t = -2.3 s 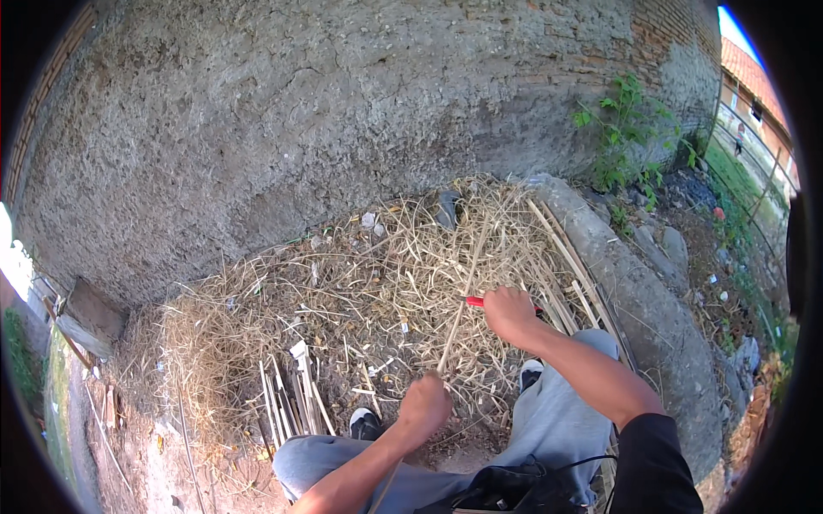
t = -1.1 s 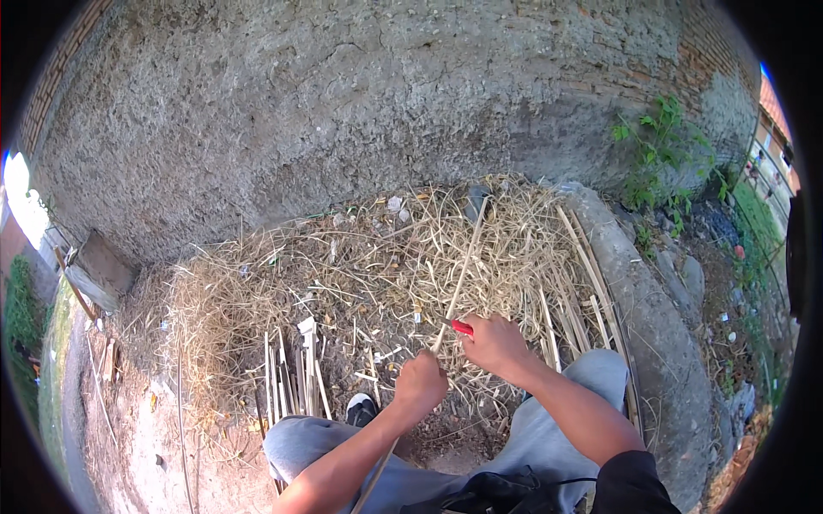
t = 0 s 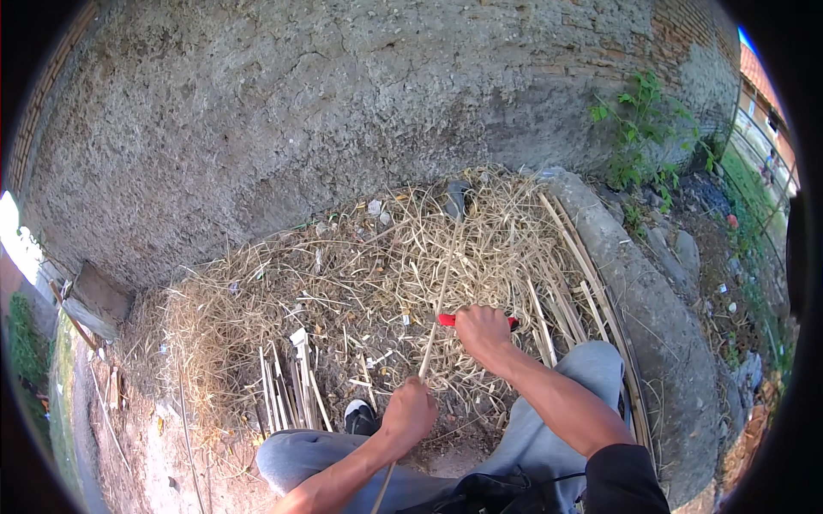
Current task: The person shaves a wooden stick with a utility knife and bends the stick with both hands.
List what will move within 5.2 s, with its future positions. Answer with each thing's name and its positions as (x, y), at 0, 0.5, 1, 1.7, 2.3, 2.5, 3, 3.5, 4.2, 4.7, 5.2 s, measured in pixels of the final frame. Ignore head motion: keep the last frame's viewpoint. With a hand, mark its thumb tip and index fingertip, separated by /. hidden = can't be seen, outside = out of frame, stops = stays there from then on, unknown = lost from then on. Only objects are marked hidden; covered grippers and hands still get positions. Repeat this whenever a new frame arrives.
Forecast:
long thin wooden stick: (423, 370) (411, 414) (390, 438) (340, 415) (376, 418) (379, 420) (383, 418) (366, 424) (365, 422) (342, 418) (400, 380)
red utility knife: (473, 321) (487, 308) (482, 316) (478, 296) (484, 291) (487, 286) (493, 300) (466, 302) (468, 314) (497, 287) (479, 297)
left hand: (424, 394)/(418, 391) (404, 450)/(397, 449) (362, 508)/(354, 500) (300, 504)/(297, 497) (320, 509)/(315, 500) (323, 512)/(316, 504) outside (335, 513)/outside (323, 513)/outside outside (372, 448)/(363, 456)
right hand: (465, 327)/(465, 328) (482, 311)/(483, 312) (478, 319)/(479, 320) (445, 293)/(448, 295) (447, 292)/(450, 290) (451, 289)/(454, 291) (466, 277)/(466, 284) (460, 301)/(470, 300) (457, 316)/(458, 303) (492, 281)/(496, 289) (461, 305)/(472, 310)

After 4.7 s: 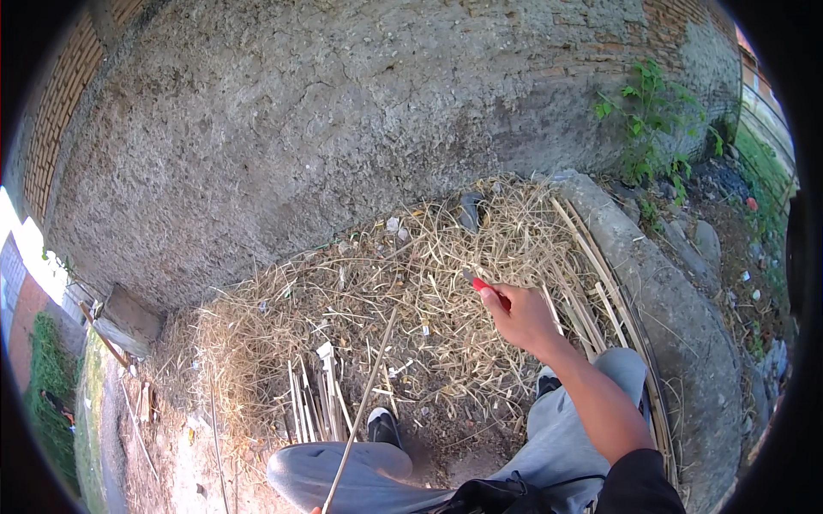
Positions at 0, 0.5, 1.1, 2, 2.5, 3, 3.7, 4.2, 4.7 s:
long thin wooden stick: (358, 421) (407, 385) (413, 352) (420, 377) (418, 404) (411, 428) (408, 370) (419, 382) (417, 414)
red utility knife: (494, 296) (475, 305) (456, 346) (469, 322) (483, 312) (500, 306) (447, 356) (464, 330) (484, 311)
left hand: outside (379, 447)/(373, 455) (403, 370)/(420, 383) (414, 391)/(425, 407) (392, 461)/(398, 477) outside (397, 383)/(407, 395) (406, 395)/(415, 412) (380, 476)/(386, 494)
right hand: (487, 290)/(494, 297) (458, 313)/(470, 318) (452, 349)/(461, 346) (468, 324)/(472, 323) (488, 310)/(482, 306) (502, 311)/(506, 313) (447, 361)/(454, 359) (469, 333)/(467, 332) (488, 315)/(489, 317)

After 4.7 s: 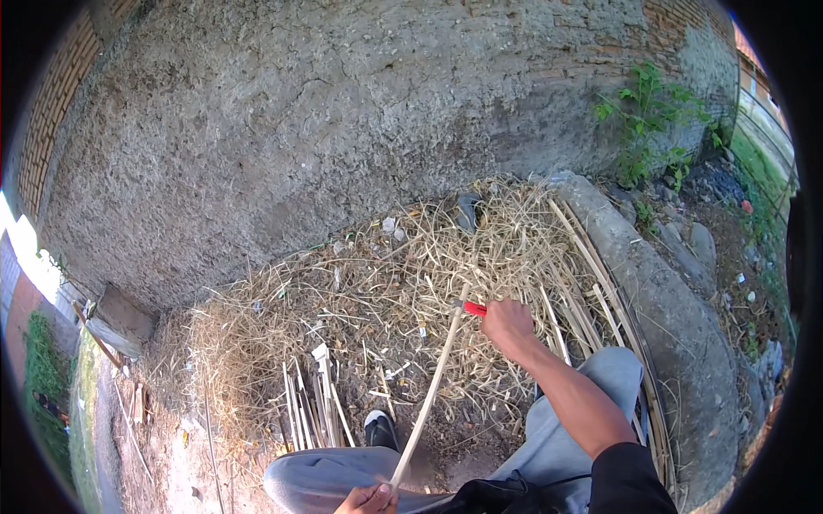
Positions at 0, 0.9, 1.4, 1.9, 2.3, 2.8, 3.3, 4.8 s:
long thin wooden stick: (422, 418) (404, 390) (416, 375) (433, 408) (429, 424) (388, 417) (418, 379) (367, 421)
red utility knife: (487, 312) (448, 365) (456, 360) (486, 314) (501, 310) (453, 353) (452, 366) (502, 339)
left hand: (385, 481)/(391, 499) (404, 424)/(403, 430) (418, 393)/(411, 402) (425, 444)/(418, 452) outside/(380, 513) (370, 482)/(367, 487) (414, 403)/(408, 412) (353, 473)/(365, 490)
right hand: (491, 316)/(492, 318) (446, 369)/(453, 368) (456, 358)/(454, 350) (489, 320)/(491, 321) (506, 317)/(507, 318) (449, 356)/(455, 354) (454, 369)/(457, 370) (499, 342)/(501, 340)

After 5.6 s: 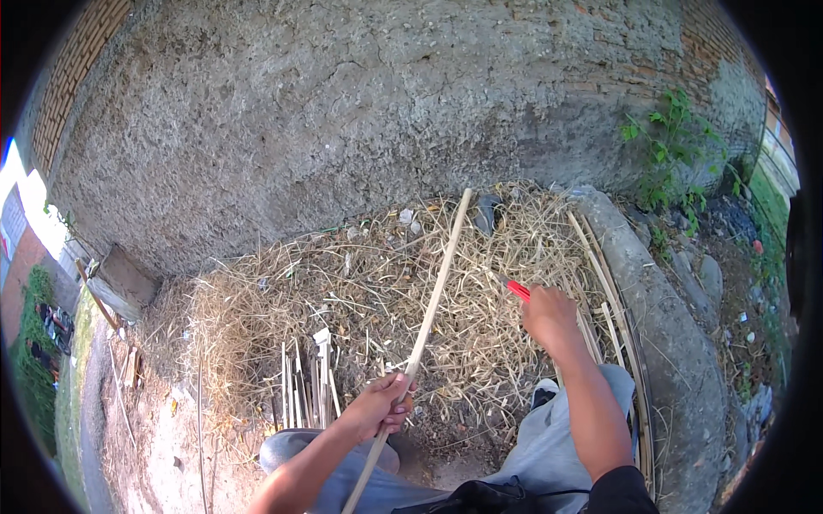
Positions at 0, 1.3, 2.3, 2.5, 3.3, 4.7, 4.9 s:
long thin wooden stick: (413, 366) (431, 372) (429, 382) (436, 393) (431, 426) (430, 370) (434, 392)
red utility knife: (529, 296) (471, 359) (480, 350) (496, 333) (530, 332) (474, 346) (492, 329)
left hand: (400, 375)/(410, 389) (443, 382)/(436, 397) (432, 410)/(424, 407) (433, 430)/(424, 424) outside/(369, 510) (429, 386)/(427, 392) (427, 419)/(424, 423)
right hand: (529, 304)/(534, 300) (461, 365)/(472, 364) (473, 347)/(475, 353) (490, 332)/(491, 335) (523, 332)/(524, 335) (467, 348)/(469, 350) (488, 325)/(490, 327)

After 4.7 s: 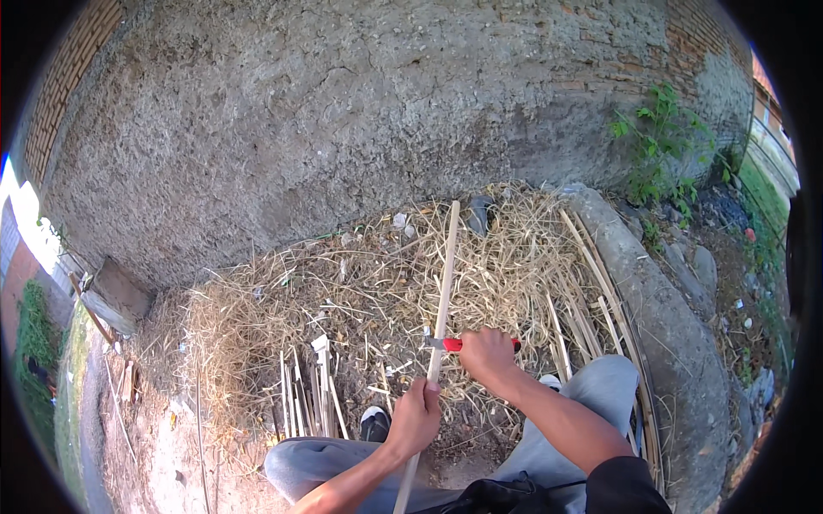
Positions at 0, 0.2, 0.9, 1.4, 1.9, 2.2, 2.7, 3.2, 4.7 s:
long thin wooden stick: (433, 370) (439, 392) (430, 423) (403, 420) (435, 394) (445, 406) (437, 429) (396, 417) (364, 409)
red utility knife: (476, 344) (492, 327) (509, 325) (485, 328) (487, 349) (498, 336) (509, 327) (473, 340) (481, 316)
left hand: (433, 386)/(432, 392) (433, 419)/(431, 424) (386, 493)/(389, 488) (370, 490)/(372, 501) (426, 430)/(430, 441) (426, 459)/(428, 467) outside (367, 481)/(370, 494) (326, 491)/(330, 495)
right hand: (469, 347)/(471, 349) (488, 323)/(490, 325) (502, 322)/(502, 326) (487, 338)/(489, 334) (482, 352)/(481, 353) (491, 340)/(491, 342) (499, 325)/(501, 328) (474, 350)/(477, 347) (467, 330)/(478, 334)

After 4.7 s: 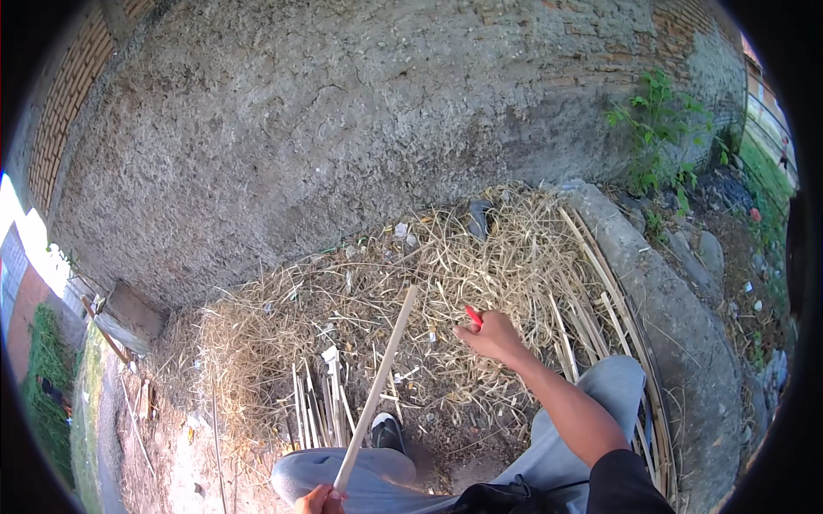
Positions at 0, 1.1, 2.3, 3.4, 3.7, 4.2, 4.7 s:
long thin wooden stick: (368, 414) (423, 302) (466, 308) (408, 290) (406, 293) (419, 298) (418, 306)
red utility knife: (478, 320) (522, 298) (574, 286) (526, 295) (519, 298) (527, 292) (520, 294)
left hand: (333, 492)/(338, 497) (407, 317)/(408, 310) (376, 353)/(378, 342) (296, 335)/(296, 320) (300, 334)/(301, 320) (322, 346)/(325, 329) (405, 343)/(392, 312)
right hand: (465, 335)/(477, 337) (514, 260)/(504, 265) (586, 246)/(573, 245) (522, 254)/(509, 258) (518, 258)/(504, 263) (525, 249)/(516, 263) (508, 260)/(505, 270)

